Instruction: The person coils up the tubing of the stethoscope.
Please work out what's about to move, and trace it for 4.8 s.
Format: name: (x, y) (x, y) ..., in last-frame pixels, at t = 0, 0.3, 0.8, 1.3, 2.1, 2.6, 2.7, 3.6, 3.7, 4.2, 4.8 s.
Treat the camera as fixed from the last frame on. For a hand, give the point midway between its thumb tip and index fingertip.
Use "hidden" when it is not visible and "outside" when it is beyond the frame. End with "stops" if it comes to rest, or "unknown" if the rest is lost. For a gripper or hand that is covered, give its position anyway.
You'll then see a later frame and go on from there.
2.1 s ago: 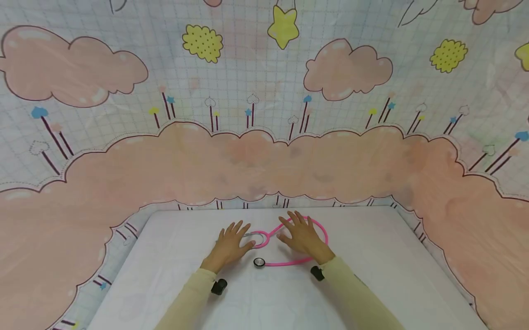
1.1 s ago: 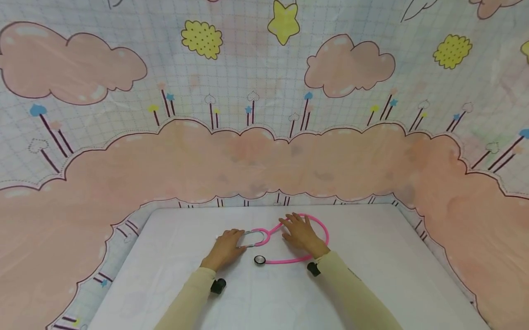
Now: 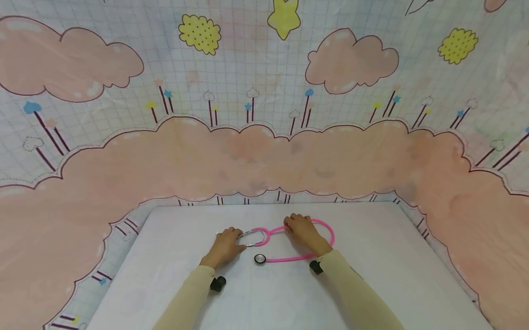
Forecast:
pink stethoscope: (277, 237) (276, 236) (276, 236) (275, 235) (276, 233) (277, 233) (278, 234) (285, 243) stops
left hand: (239, 241) (239, 241) (239, 241) (240, 239) (241, 235) (242, 237) (242, 238) (255, 249) (256, 251) (261, 254) (262, 251)
right hand: (279, 228) (279, 227) (280, 226) (281, 225) (291, 221) (301, 214) (302, 213) (286, 212) (283, 213) (274, 218) (267, 225)

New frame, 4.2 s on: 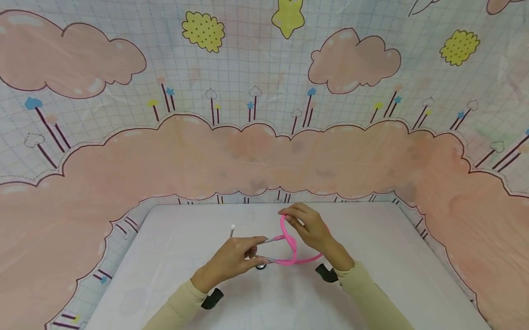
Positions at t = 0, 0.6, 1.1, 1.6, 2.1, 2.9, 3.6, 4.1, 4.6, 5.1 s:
pink stethoscope: (288, 245) (288, 244) (286, 242) (285, 241) (276, 233) (263, 224) (263, 227) stops
left hand: (263, 253) (263, 251) (262, 246) (264, 240) (257, 232) (243, 218) stops
right hand: (276, 217) (268, 224) (265, 229) (265, 233) (265, 236) (279, 239) (279, 245) stops

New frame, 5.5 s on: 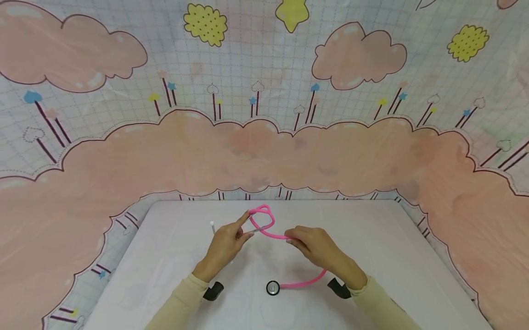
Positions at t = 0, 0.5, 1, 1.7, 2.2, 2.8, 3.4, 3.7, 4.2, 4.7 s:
pink stethoscope: (266, 230) (273, 236) (280, 246) (288, 254) (289, 255) (282, 245) (264, 228) (262, 228) (255, 221) (251, 219)
left hand: (246, 223) (255, 233) (264, 243) (274, 253) (274, 255) (267, 249) (252, 231) (248, 232) (241, 224) (237, 222)
right hand: (280, 241) (281, 234) (278, 234) (276, 233) (275, 233) (270, 232) (276, 241) (276, 244) (279, 249) (282, 251)

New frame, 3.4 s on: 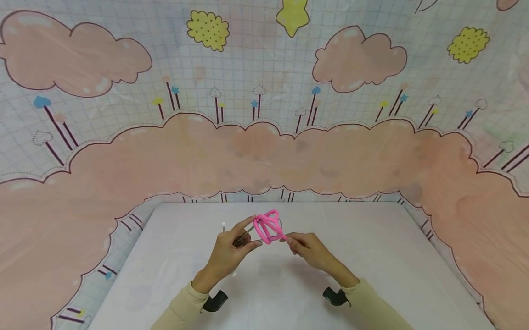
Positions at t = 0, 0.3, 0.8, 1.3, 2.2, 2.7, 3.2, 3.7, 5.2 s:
pink stethoscope: (266, 229) (264, 229) (257, 222) (253, 220) (262, 231) (273, 243) (282, 250) (288, 258) (285, 251)
left hand: (253, 232) (250, 233) (243, 225) (239, 223) (248, 233) (260, 244) (269, 251) (275, 259) (272, 251)
right hand: (278, 242) (278, 245) (281, 250) (284, 252) (282, 252) (283, 243) (285, 238) (281, 240) (274, 238)

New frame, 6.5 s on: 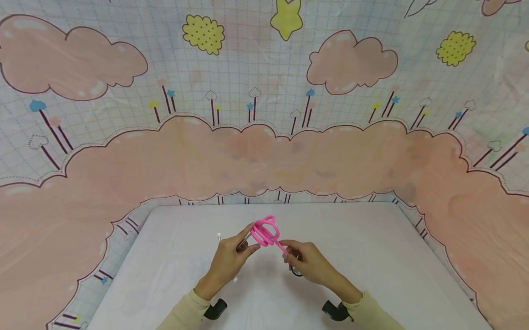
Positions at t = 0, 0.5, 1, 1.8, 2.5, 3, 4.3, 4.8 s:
pink stethoscope: (264, 235) (264, 235) (264, 236) (267, 236) (273, 238) (276, 237) (278, 240) (277, 241)
left hand: (252, 236) (252, 236) (253, 237) (256, 238) (261, 241) (265, 239) (267, 243) (267, 244)
right hand: (274, 250) (274, 253) (271, 257) (272, 253) (277, 249) (282, 244) (281, 234) (280, 236)

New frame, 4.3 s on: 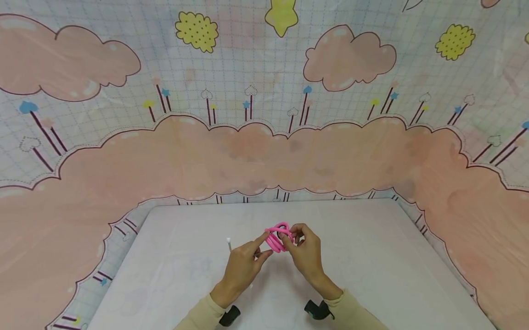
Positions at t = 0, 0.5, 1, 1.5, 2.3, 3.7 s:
left hand: (265, 242) (265, 243) (266, 245) (267, 244) (262, 242) (256, 236)
right hand: (279, 234) (278, 235) (278, 237) (283, 236) (279, 232) (274, 223)

